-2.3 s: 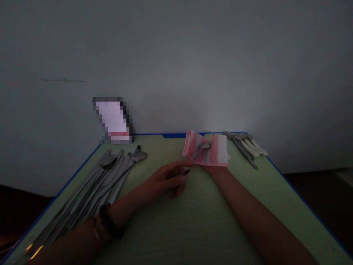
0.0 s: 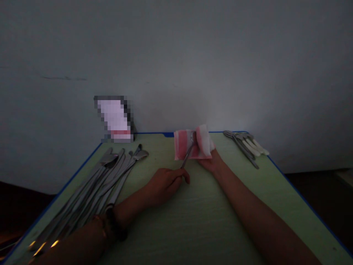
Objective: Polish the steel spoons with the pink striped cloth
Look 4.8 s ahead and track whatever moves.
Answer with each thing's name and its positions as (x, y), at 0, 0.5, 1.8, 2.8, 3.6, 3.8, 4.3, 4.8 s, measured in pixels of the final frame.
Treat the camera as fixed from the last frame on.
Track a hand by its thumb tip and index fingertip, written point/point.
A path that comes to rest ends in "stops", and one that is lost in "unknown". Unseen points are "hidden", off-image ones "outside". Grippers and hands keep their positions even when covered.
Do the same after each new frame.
pink and white striped cloth: (194, 144) (194, 145) (193, 150) (190, 149) (184, 150) (185, 148) (194, 147) (190, 151)
round-bowled steel spoon: (185, 160) (185, 161) (186, 164) (184, 162) (179, 169) (179, 168) (185, 163) (184, 166)
left hand: (182, 178)/(188, 184) (182, 180)/(188, 186) (183, 184)/(187, 187) (179, 181)/(184, 188) (182, 184)/(187, 188) (181, 181)/(187, 185) (182, 185)/(189, 189) (183, 186)/(188, 190)
right hand: (199, 140)/(198, 139) (196, 142)/(194, 140) (195, 140)/(195, 143) (196, 138)/(191, 140) (184, 147)/(184, 145) (193, 140)/(189, 144) (196, 140)/(197, 143) (195, 137)/(190, 143)

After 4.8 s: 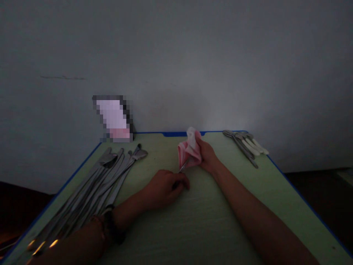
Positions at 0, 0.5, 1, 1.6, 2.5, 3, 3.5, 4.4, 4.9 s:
pink and white striped cloth: (190, 150) (192, 147) (202, 144) (189, 141) (190, 140) (189, 142) (187, 142) (189, 141) (179, 149)
round-bowled steel spoon: (184, 166) (182, 160) (182, 157) (182, 155) (183, 152) (182, 152) (183, 157) (186, 154) (184, 147)
left hand: (182, 186)/(188, 190) (181, 177)/(188, 180) (180, 162)/(185, 157) (181, 163)/(184, 169) (179, 161)/(181, 169) (180, 161)/(182, 170) (181, 165)/(187, 171) (181, 165)/(186, 171) (181, 164)/(180, 176)
right hand: (194, 137)/(190, 142) (195, 136)/(197, 143) (206, 130)/(202, 137) (197, 136)/(195, 135) (207, 134)/(200, 131) (197, 137)/(193, 138) (197, 135)/(192, 138) (196, 137)/(193, 138) (187, 144)/(184, 150)

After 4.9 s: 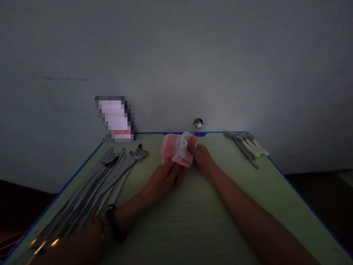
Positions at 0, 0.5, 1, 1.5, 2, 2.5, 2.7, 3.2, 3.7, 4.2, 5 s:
pink and white striped cloth: (179, 149) (192, 140) (189, 144) (183, 178) (207, 172) (193, 177) (195, 175) (205, 171) (198, 170) (200, 169) (193, 140)
round-bowled steel spoon: (185, 147) (190, 158) (190, 154) (185, 171) (185, 161) (182, 166) (183, 164) (183, 161) (180, 159) (173, 153) (172, 167)
left hand: (181, 164)/(180, 176) (185, 176)/(181, 189) (183, 167)/(180, 179) (168, 150)/(173, 153) (160, 148)/(169, 153) (168, 150)/(173, 158) (167, 150)/(173, 157) (164, 149)/(168, 155) (176, 155)/(175, 159) (169, 150)/(170, 152) (176, 156)/(179, 164)
right hand: (187, 144)/(184, 150) (199, 137)/(197, 138) (195, 139)/(194, 144) (177, 167)/(182, 173) (198, 163)/(205, 170) (184, 168)/(193, 173) (185, 166)/(195, 172) (196, 163)/(206, 169) (190, 161)/(195, 168) (194, 159)/(199, 166) (205, 137)/(197, 135)

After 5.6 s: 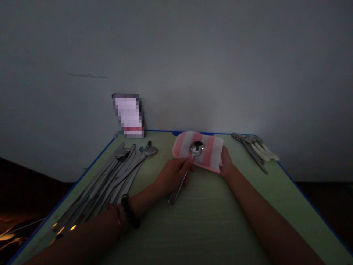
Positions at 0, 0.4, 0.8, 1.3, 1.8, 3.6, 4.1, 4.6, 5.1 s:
round-bowled steel spoon: (185, 173) (186, 171) (181, 163) (183, 166) (181, 163) (187, 161) (187, 162) (183, 158) (183, 155)
left hand: (193, 161)/(193, 172) (192, 160)/(190, 173) (186, 155)/(189, 163) (189, 157)/(190, 167) (188, 156)/(190, 165) (191, 159)/(192, 170) (191, 159)/(191, 171) (185, 154)/(188, 163) (188, 155)/(191, 160)

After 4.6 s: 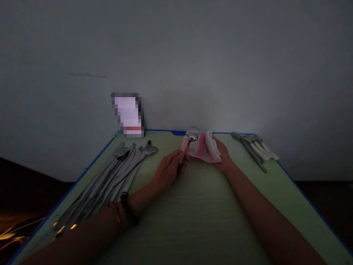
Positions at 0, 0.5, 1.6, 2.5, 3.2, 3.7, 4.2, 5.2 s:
round-bowled steel spoon: (183, 158) (183, 155) (255, 147) (249, 147) stops
small steel spoon: (113, 165) (113, 165) (113, 165) (113, 165) (113, 165) (115, 167) (116, 170) (127, 148)
left hand: (184, 153)/(188, 162) (188, 155)/(190, 159) (196, 164)/(195, 171) (196, 164)/(194, 170) (178, 168)/(180, 160) (136, 160)/(135, 158) (123, 159)/(126, 151) (136, 148)/(139, 146)

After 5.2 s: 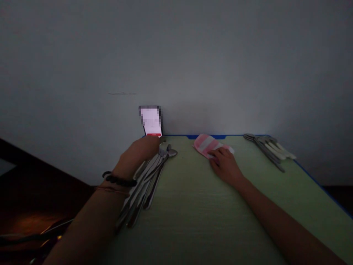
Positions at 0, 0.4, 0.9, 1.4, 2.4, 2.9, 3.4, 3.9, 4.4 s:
pink and white striped cloth: (211, 146) (211, 146) (219, 146) (226, 138) (223, 147) (215, 154) (215, 150) (216, 150) (219, 149)
small steel spoon: (153, 151) (185, 159) (189, 167) (210, 158) (208, 159) (206, 161) (208, 160) (210, 159) (211, 159)
left hand: (161, 150)/(162, 148) (193, 157)/(189, 156) (188, 168)/(187, 166) (206, 162)/(209, 165) (211, 163)/(210, 169) (211, 166)/(211, 172) (210, 165)/(212, 171) stops
right hand: (212, 159)/(209, 154) (214, 158)/(212, 153) (218, 154)/(219, 150) (231, 140)/(229, 140) (229, 141)/(222, 140) (219, 153)/(216, 142) (219, 143)/(215, 149) (221, 142)/(213, 144) (228, 139)/(214, 141)

